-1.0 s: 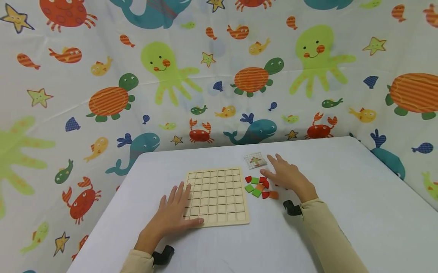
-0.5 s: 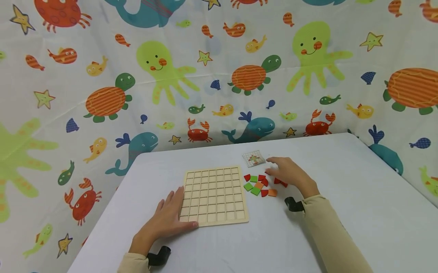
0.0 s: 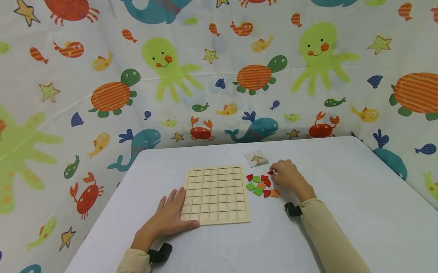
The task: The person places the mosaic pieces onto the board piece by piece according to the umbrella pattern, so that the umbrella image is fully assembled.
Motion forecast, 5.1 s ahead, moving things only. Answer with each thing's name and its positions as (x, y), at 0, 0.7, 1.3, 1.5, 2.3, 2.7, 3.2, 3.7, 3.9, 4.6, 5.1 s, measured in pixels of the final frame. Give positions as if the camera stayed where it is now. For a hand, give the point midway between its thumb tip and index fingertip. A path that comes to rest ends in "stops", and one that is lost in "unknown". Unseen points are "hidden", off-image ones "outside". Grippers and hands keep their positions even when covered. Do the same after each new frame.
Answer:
red triangle mosaic piece: (270, 173) (271, 176) (265, 171) (258, 169) (218, 171) (210, 174) (211, 178) stops
right hand: (267, 176) (268, 179) (261, 173) (253, 172) (215, 173) (205, 177) (208, 180) (208, 181) (208, 181) (213, 176) (210, 179)

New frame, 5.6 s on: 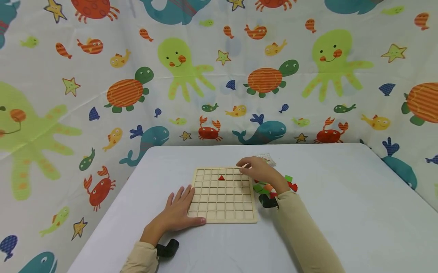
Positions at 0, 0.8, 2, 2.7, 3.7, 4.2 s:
red quarter-circle mosaic piece: (257, 178) (257, 178) (255, 169) (233, 165) (214, 182) (213, 184)
right hand: (235, 168) (254, 174) (250, 171) (230, 163) (210, 179) (210, 182)

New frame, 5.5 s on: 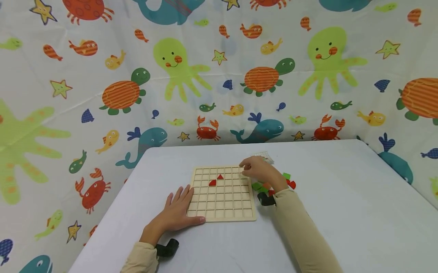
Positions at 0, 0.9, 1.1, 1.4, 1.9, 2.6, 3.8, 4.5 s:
green square mosaic piece: (287, 176) (285, 175) (285, 174) (286, 169) (270, 160) (245, 156) (220, 176) (221, 182)
right hand: (237, 171) (282, 177) (282, 176) (280, 170) (268, 158) (243, 154) (217, 175) (217, 182)

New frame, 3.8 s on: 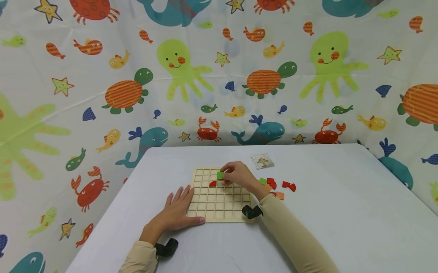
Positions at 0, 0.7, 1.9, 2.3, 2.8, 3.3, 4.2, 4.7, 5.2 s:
red quarter-circle mosaic piece: (270, 180) (270, 180) (270, 180) (270, 180) (270, 180) (270, 180) (270, 174) (269, 169) (263, 167)
right hand: (217, 175) (217, 182) (216, 182) (219, 180) (237, 171) (264, 175) (268, 177) (266, 172) (258, 168)

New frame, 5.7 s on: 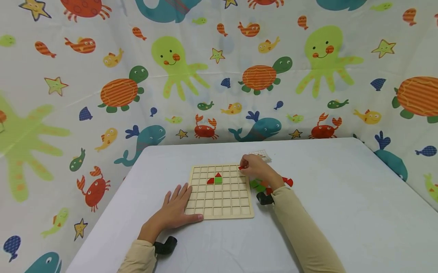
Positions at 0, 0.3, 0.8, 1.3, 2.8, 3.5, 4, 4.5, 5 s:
red quarter-circle mosaic piece: (242, 168) (235, 171) (228, 177) stops
right hand: (237, 170) (230, 173) (221, 178) (221, 179) (228, 176) (240, 168) (251, 165) (261, 169) (278, 179)

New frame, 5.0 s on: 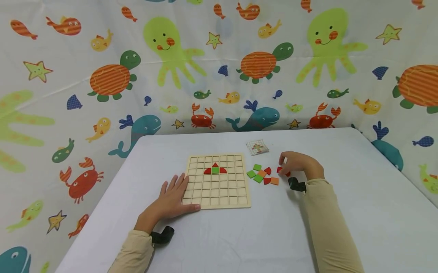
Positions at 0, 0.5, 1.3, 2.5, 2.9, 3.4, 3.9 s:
red quarter-circle mosaic piece: (279, 169) (277, 165) (263, 154) (214, 156) (197, 162) (199, 170) (199, 177)
right hand: (277, 171) (272, 169) (258, 157) (211, 155) (195, 160) (196, 168) (196, 174)

